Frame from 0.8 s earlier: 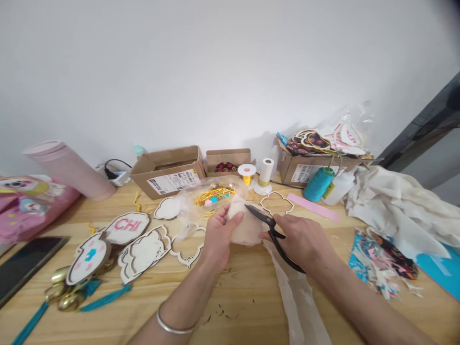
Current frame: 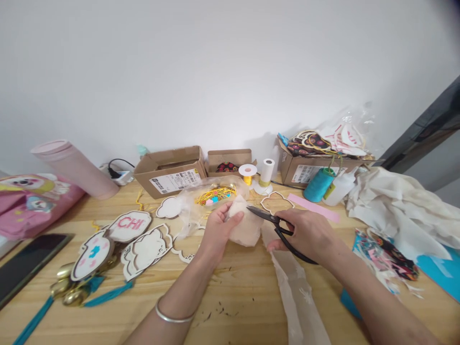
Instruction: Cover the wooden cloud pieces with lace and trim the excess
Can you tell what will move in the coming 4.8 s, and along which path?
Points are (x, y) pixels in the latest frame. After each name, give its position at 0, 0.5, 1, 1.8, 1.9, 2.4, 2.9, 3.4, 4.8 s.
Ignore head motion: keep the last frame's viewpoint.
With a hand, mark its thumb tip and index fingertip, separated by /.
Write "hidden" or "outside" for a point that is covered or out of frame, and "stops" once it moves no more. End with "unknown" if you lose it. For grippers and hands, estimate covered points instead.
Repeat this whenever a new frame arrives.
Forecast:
black scissors: (277, 226) (277, 228) (276, 228) (277, 228) (278, 229) (293, 226) (288, 203) (280, 235) (278, 232)
left hand: (246, 212)/(244, 201) (247, 212)/(245, 201) (248, 212)/(247, 203) (247, 213)/(247, 204) (248, 215)/(248, 205) (251, 217)/(252, 209) (248, 214)/(243, 204) (246, 211)/(240, 202) (251, 214)/(247, 203)
right hand: (271, 236)/(281, 228) (270, 233)/(283, 231) (269, 230)/(281, 231) (269, 230)/(281, 231) (271, 231)/(284, 234) (285, 242)/(287, 233) (287, 208)/(272, 204) (269, 243)/(285, 244) (269, 232)/(280, 237)

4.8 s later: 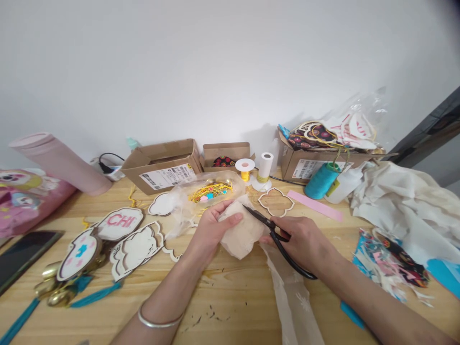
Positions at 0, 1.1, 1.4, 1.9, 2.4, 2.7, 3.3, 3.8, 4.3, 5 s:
left hand: (244, 214)/(242, 201) (245, 216)/(242, 202) (244, 216)/(243, 203) (245, 217)/(245, 205) (245, 218)/(246, 206) (246, 218)/(246, 205) (246, 221)/(248, 207) (247, 221)/(249, 208) (249, 222)/(250, 209) (250, 224)/(254, 213)
right hand: (264, 233)/(277, 238) (266, 237)/(283, 238) (267, 232)/(281, 235) (266, 235)/(280, 237) (270, 243)/(284, 237) (268, 235)/(283, 235) (267, 236)/(283, 236) (271, 234)/(286, 236) (267, 239)/(282, 237) (266, 234)/(280, 237)

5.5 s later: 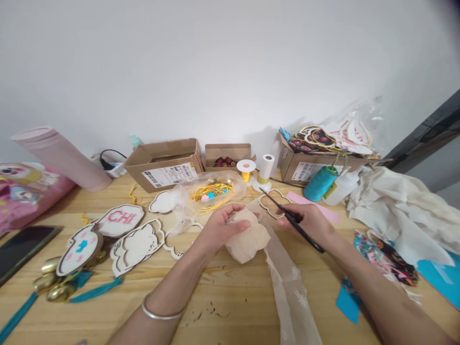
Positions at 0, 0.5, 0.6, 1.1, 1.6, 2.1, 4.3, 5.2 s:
black scissors: (289, 217) (279, 221) (284, 218) (277, 226) (274, 229) (273, 227) (314, 215) (275, 203)
lace-covered wooden cloud piece: (247, 237) (250, 235) (247, 234) (242, 231) (240, 231) (240, 231) (201, 202) (241, 202)
left hand: (253, 221)/(250, 212) (252, 216)/(249, 211) (248, 212)/(247, 209) (243, 208)/(242, 207) (242, 207)/(243, 206) (244, 208)/(244, 207) (194, 188)/(198, 185) (229, 202)/(237, 189)
right hand: (276, 219)/(279, 220) (267, 231)/(266, 217) (271, 232)/(272, 217) (268, 231)/(274, 224) (266, 233)/(274, 229) (266, 230)/(275, 229) (292, 208)/(295, 206) (260, 201)/(269, 196)

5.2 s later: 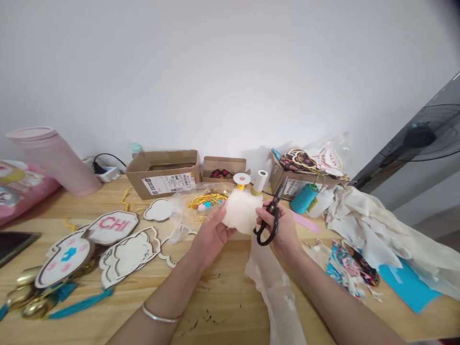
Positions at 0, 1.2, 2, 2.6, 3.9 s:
black scissors: (270, 213) (270, 223) (267, 224) stops
lace-covered wooden cloud piece: (241, 211) (222, 210) stops
left hand: (232, 210)/(237, 199) (231, 212)/(226, 197) (227, 209)/(222, 195) (226, 210)/(221, 196) (225, 209)/(219, 193)
right hand: (259, 210)/(265, 207) (259, 230)/(261, 218) (256, 230)/(276, 231) (257, 227)/(275, 231) (254, 226)/(266, 227)

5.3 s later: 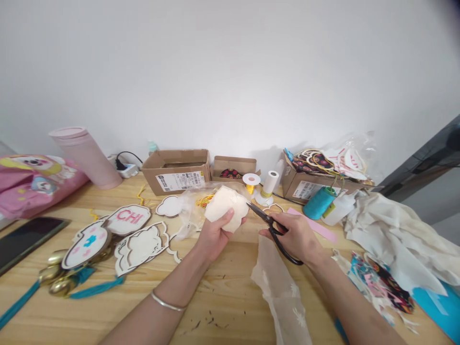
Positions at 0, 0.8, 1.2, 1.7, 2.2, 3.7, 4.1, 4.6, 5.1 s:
left hand: (234, 210)/(228, 194) (234, 210)/(228, 195) (234, 209)/(228, 194) (236, 211)/(232, 196) (237, 213)/(233, 199) (239, 215)/(237, 201) (239, 217)/(239, 205) (238, 220)/(239, 207) (235, 219)/(238, 205)
right hand: (261, 230)/(278, 233) (264, 229)/(274, 230) (263, 233)/(275, 232) (260, 229)/(272, 229) (262, 228)/(268, 221) (261, 229)/(275, 233) (264, 231)/(274, 230) (266, 234)/(280, 235) (265, 239)/(281, 238)

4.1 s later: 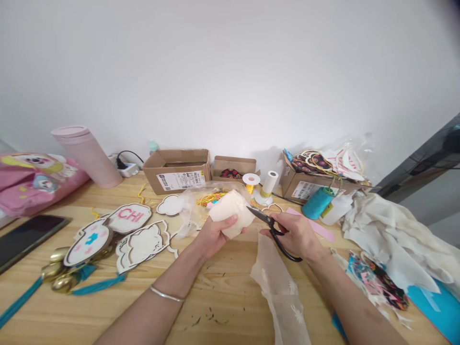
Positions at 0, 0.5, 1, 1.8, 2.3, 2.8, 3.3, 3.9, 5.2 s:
black scissors: (272, 226) (274, 228) (273, 229) (272, 230) (275, 230) (277, 228) (277, 218) (281, 217) (275, 231)
lace-covered wooden cloud piece: (231, 213) (230, 215) (229, 214) (229, 217) (231, 219) (229, 216) (243, 224) (240, 221) (250, 247)
left hand: (239, 216)/(239, 204) (237, 219)/(239, 206) (235, 217)/(238, 204) (238, 221)/(239, 207) (239, 224)/(241, 211) (236, 219)/(238, 206) (250, 230)/(253, 213) (244, 220)/(245, 206) (254, 239)/(253, 231)
right hand: (263, 230)/(273, 229) (265, 232)/(279, 234) (264, 238)/(280, 237) (264, 237)/(276, 233) (272, 228)/(278, 232) (271, 241)/(275, 233) (263, 222)/(264, 211) (280, 215)/(270, 205) (258, 235)/(254, 225)

